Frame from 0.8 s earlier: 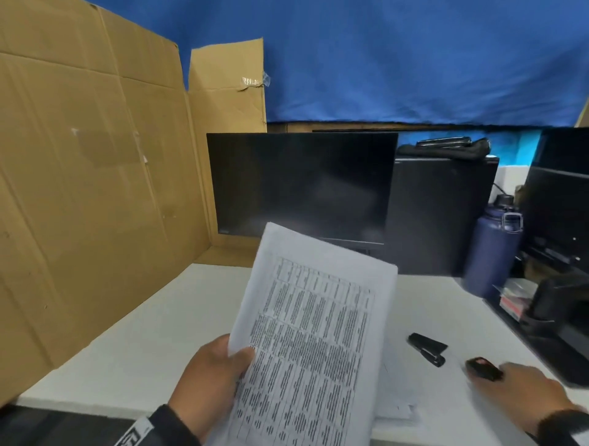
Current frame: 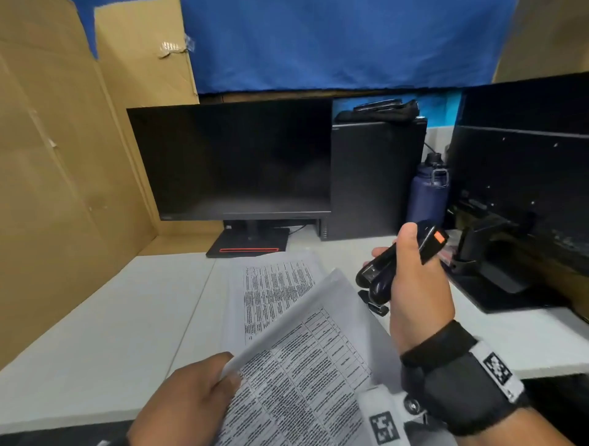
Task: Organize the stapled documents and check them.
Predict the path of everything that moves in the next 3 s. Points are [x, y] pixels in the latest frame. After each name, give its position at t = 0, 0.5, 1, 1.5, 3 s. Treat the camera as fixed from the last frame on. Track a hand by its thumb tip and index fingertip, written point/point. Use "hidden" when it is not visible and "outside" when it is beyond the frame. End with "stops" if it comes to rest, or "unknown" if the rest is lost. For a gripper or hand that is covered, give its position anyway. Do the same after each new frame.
printed paper document: [304, 382] [305, 396] [295, 398] [300, 404] [285, 307]
black stapler with orange label: [398, 260] [385, 274] [390, 276] [390, 285] [409, 331]
left hand: [240, 364]/[244, 376] [249, 379]/[238, 391] [247, 375]/[241, 389] [251, 373]/[234, 395] [235, 311]/[231, 305]
right hand: [409, 222]/[386, 239] [392, 238]/[363, 261] [420, 241]/[375, 250] [414, 240]/[381, 260] [391, 314]/[412, 323]

